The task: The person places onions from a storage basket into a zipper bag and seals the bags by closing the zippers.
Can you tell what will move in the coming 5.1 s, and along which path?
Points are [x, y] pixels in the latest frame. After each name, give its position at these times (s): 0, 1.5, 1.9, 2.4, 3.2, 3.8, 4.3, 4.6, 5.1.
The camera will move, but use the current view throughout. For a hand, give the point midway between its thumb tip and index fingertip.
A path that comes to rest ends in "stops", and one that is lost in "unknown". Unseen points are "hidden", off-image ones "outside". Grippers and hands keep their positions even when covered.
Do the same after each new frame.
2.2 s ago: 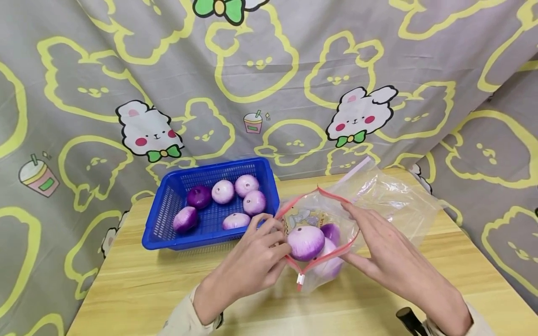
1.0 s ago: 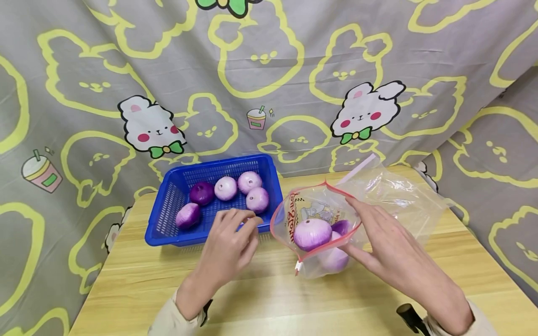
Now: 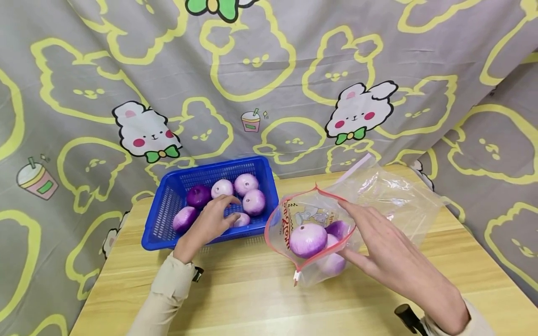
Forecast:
clear zipper bag with red seal: [310, 238] [309, 238] [309, 239] [309, 240] [310, 239] [310, 240] [310, 246] [308, 253] [305, 257]
pale purple onion: [238, 220] [230, 211] [230, 210] [232, 209] [239, 207] [250, 212] [296, 239] [307, 233] [309, 235]
left hand: [240, 210] [233, 207] [232, 205] [232, 207] [238, 206] [246, 210] [296, 236] [307, 233] [308, 237]
right hand: [341, 226] [338, 225] [337, 225] [337, 225] [339, 227] [339, 228] [330, 231] [323, 235] [320, 235]

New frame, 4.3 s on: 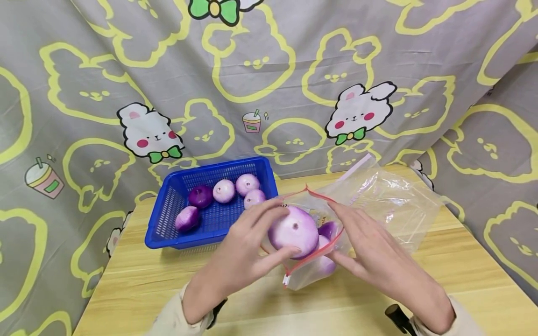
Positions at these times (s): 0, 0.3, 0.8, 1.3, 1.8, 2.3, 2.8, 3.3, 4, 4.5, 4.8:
clear zipper bag with red seal: [309, 243] [307, 250] [304, 253] [302, 252] [303, 245] [301, 242] [296, 241] [298, 241] [300, 244] stops
pale purple onion: [293, 232] [305, 227] [307, 229] [307, 223] [312, 219] stops
left hand: [295, 233] [306, 230] [307, 234] [303, 239] [295, 236] [271, 230] [253, 234] [236, 232] [216, 226] [209, 220] [204, 217]
right hand: [328, 229] [322, 232] [319, 232] [318, 233] [322, 230] [326, 228] stops

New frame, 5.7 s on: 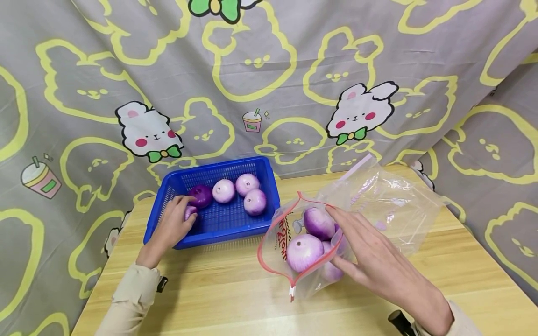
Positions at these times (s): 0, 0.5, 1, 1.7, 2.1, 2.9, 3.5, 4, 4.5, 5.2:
purple and white onion: [188, 214] [189, 215] [191, 216] [193, 215] [192, 213] [190, 212] [194, 213] [198, 213] [207, 212] [233, 220]
left hand: [193, 207] [193, 212] [196, 216] [195, 213] [195, 213] [192, 212] [197, 212] [200, 212] [208, 210] [234, 221]

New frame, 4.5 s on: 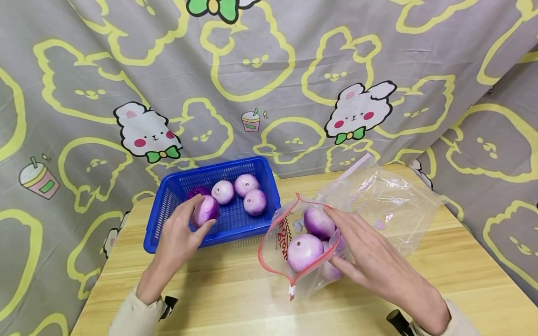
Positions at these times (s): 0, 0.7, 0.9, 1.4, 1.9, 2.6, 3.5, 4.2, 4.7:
purple and white onion: [206, 212] [232, 220] [242, 227] [273, 242] [307, 239] [311, 229] [318, 225] stops
left hand: [207, 211] [233, 222] [242, 230] [276, 250] [309, 249] [314, 245] [307, 248] [268, 216] [255, 202]

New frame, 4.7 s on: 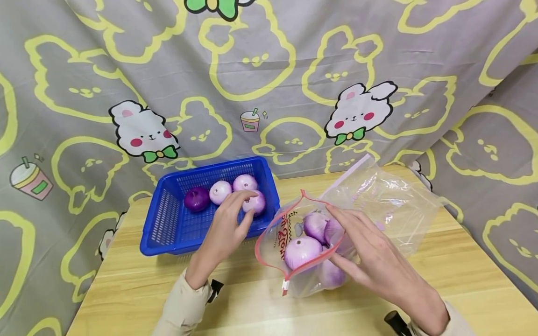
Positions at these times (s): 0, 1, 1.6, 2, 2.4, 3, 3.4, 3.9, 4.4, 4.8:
clear zipper bag with red seal: [303, 245] [305, 245] [308, 247] [310, 248] [312, 250] [307, 251] [305, 250] [305, 247] [303, 243] [305, 241]
light purple onion: [254, 203] [254, 203] [256, 202] [258, 205] [258, 203] [243, 207] [244, 205] [244, 202] [244, 199] [246, 196]
left hand: [255, 203] [253, 203] [257, 201] [258, 204] [258, 202] [243, 205] [246, 204] [246, 201] [245, 198] [248, 196]

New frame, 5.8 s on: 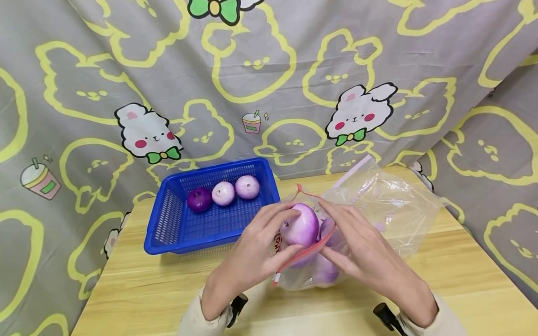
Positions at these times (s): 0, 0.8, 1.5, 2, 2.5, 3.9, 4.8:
clear zipper bag with red seal: [308, 245] [313, 234] [313, 231] [295, 235] [303, 230] [291, 239] [291, 242]
light purple onion: [300, 226] [302, 212] [312, 201] [313, 224] [324, 217] hidden hidden
left hand: [302, 233] [269, 211] [278, 235] [256, 216] [246, 210] [253, 229] [251, 231]
right hand: [321, 225] [332, 216] [337, 203] [355, 235] [363, 204] [256, 223] [264, 221]

